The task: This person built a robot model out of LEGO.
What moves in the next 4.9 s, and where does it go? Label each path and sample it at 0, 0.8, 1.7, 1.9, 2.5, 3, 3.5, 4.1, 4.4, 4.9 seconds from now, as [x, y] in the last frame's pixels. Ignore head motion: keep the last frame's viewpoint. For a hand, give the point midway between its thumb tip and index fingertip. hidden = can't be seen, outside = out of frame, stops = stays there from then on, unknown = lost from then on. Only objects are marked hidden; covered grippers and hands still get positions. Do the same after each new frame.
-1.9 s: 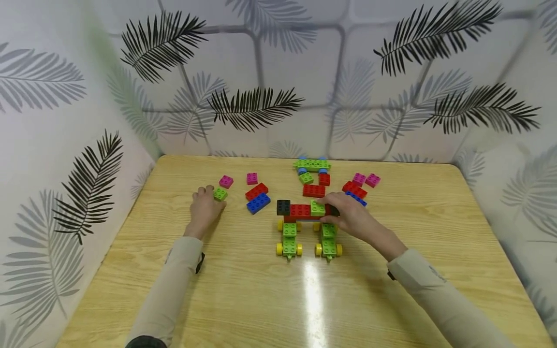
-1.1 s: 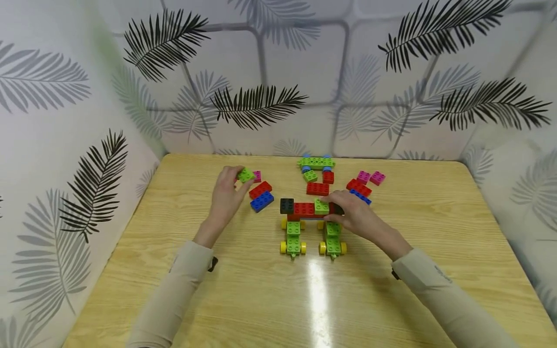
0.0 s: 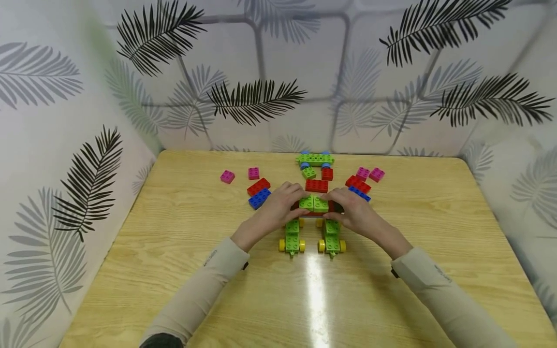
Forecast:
blue rectangular brick: [360, 194] [360, 194] [360, 194] [360, 194] [360, 194] [360, 194] [360, 194] [354, 196] [356, 200] [350, 177]
right hand: [320, 207] [320, 207] [321, 208] [321, 207] [320, 208] [320, 207] [338, 184] [349, 196] [349, 198] [342, 178]

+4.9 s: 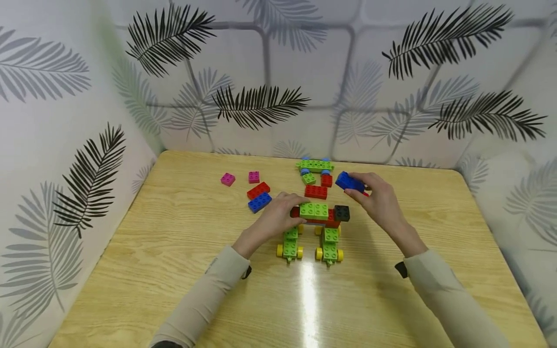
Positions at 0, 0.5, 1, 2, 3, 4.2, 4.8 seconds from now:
blue rectangular brick: [351, 183] [316, 206] [315, 206] [316, 207] stops
blue rectangular brick: [259, 202] [259, 202] [259, 202] [259, 202] [261, 200] [272, 185] [314, 199]
left hand: [308, 209] [306, 208] [306, 209] [306, 209] [265, 196] [274, 185] [312, 198]
right hand: [343, 184] [311, 205] [311, 205] [311, 206] [320, 209] stops

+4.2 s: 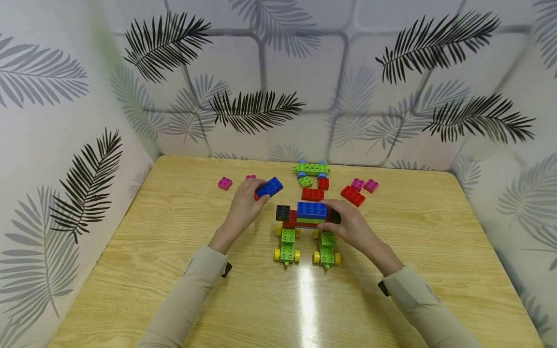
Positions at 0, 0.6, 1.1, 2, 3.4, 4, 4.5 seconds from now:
blue rectangular brick: [269, 189] [310, 201] stops
left hand: [271, 188] [308, 200] [310, 204] [311, 206] [304, 208] stops

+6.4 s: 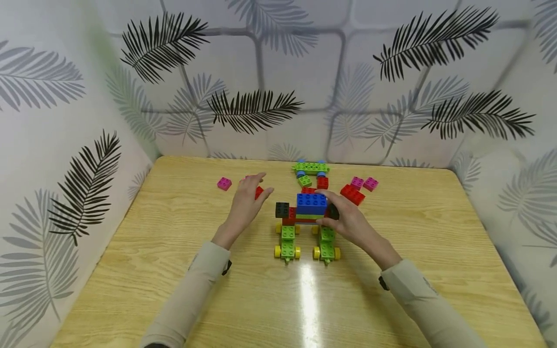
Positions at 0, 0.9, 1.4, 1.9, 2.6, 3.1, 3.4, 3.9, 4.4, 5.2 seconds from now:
red rectangular brick: [258, 192] [264, 191] [291, 195] [299, 197] stops
left hand: [272, 182] [267, 189] [296, 192] [303, 195] [304, 195] [304, 196] [307, 200] stops
right hand: [315, 204] [316, 204] [316, 205] [315, 205] [316, 205] [316, 205] [316, 205] [316, 203] [344, 191] [344, 196]

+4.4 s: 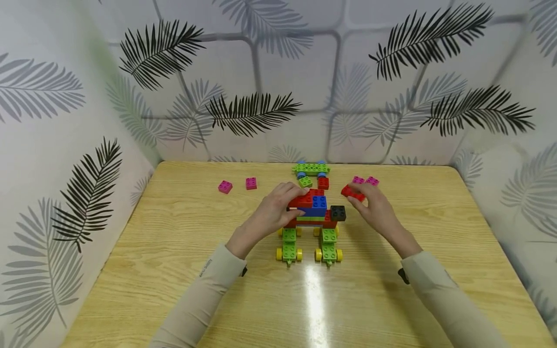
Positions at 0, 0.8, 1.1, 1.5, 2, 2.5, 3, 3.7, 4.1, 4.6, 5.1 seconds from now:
red rectangular brick: [352, 193] [350, 193] [350, 193] [349, 200] [344, 192] [338, 188] [335, 192] [329, 200] stops
right hand: [344, 191] [344, 195] [344, 196] [344, 202] [337, 194] [329, 190] [324, 193] [319, 201] stops

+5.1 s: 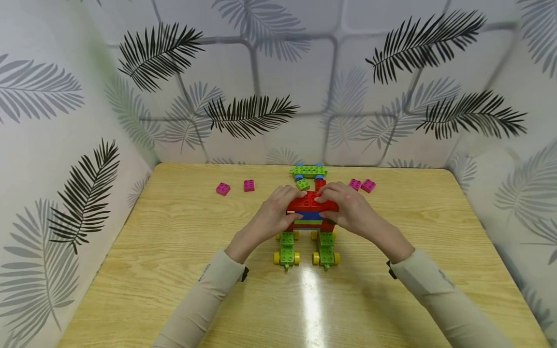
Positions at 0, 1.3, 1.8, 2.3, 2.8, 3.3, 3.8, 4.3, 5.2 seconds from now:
right hand: [317, 207] [316, 207] [317, 200] [340, 191] [353, 192] [361, 186] [354, 184] [348, 182] [309, 196]

